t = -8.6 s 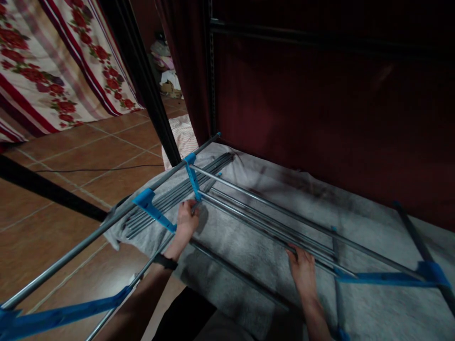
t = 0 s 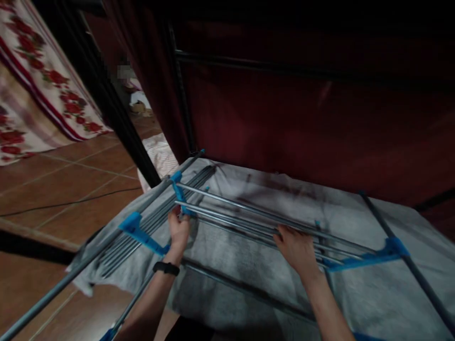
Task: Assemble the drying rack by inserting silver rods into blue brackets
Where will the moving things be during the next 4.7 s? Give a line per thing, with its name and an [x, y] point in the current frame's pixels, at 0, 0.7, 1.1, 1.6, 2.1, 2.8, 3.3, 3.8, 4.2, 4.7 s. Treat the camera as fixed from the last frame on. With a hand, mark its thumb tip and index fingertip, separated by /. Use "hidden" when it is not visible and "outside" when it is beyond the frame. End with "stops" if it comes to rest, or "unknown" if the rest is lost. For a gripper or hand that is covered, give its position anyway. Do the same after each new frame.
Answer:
silver drying rack with blue brackets: [249, 232] [247, 232] [244, 231] [236, 228] [237, 227] [239, 229] [255, 232] [271, 234] [265, 238] [272, 237]
left hand: [187, 212]/[183, 208] [181, 199]/[180, 192] [182, 198]/[180, 193] [176, 199]/[178, 195] [179, 199]/[179, 194] [179, 198]/[182, 193] unknown
right hand: [280, 232]/[279, 236] [279, 232]/[280, 234] [238, 227]/[235, 214] [189, 204]/[183, 195] [195, 204]/[188, 195] [194, 203]/[189, 198] [190, 203]/[187, 197] [248, 246]/[242, 232] [356, 268]/[374, 261] [356, 255]/[355, 242]

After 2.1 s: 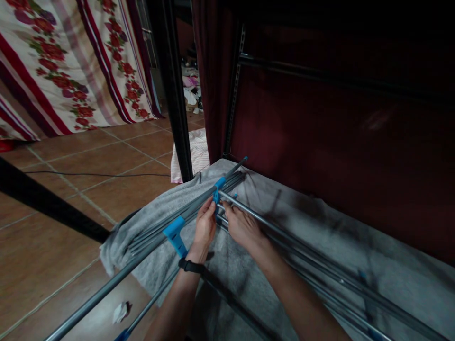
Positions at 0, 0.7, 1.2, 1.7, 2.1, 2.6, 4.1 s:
silver drying rack with blue brackets: [274, 254] [276, 258] [292, 266] [323, 281] [305, 278] [313, 279] [318, 283]
right hand: [231, 214]/[224, 201] [229, 212]/[224, 204] [226, 210]/[222, 203] [290, 287]/[284, 266] outside outside/[441, 331] unknown

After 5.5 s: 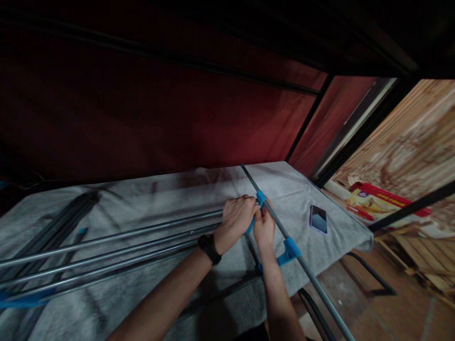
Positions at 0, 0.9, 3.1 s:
silver drying rack with blue brackets: [186, 245] [186, 247] [176, 254]
left hand: [257, 207]/[253, 208] [254, 207]/[253, 210] [200, 224]/[197, 218]

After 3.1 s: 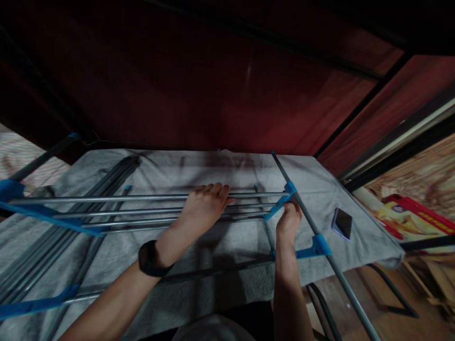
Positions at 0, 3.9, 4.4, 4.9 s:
silver drying rack with blue brackets: [206, 222] [210, 213] [210, 210] [210, 208]
left hand: [231, 200]/[227, 194] [127, 218]/[121, 224] unknown

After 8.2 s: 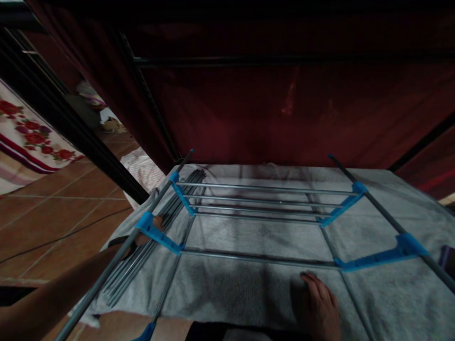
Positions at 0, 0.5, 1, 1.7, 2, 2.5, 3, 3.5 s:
silver metal rod: hidden hidden [191, 133] [294, 221] [277, 243] [260, 255] [264, 247] [271, 247]
right hand: [306, 294]/[302, 279] [307, 292]/[300, 277] [308, 290]/[298, 274] [311, 291]/[301, 273] [318, 284]/[312, 269] [326, 256]/[323, 247] unknown

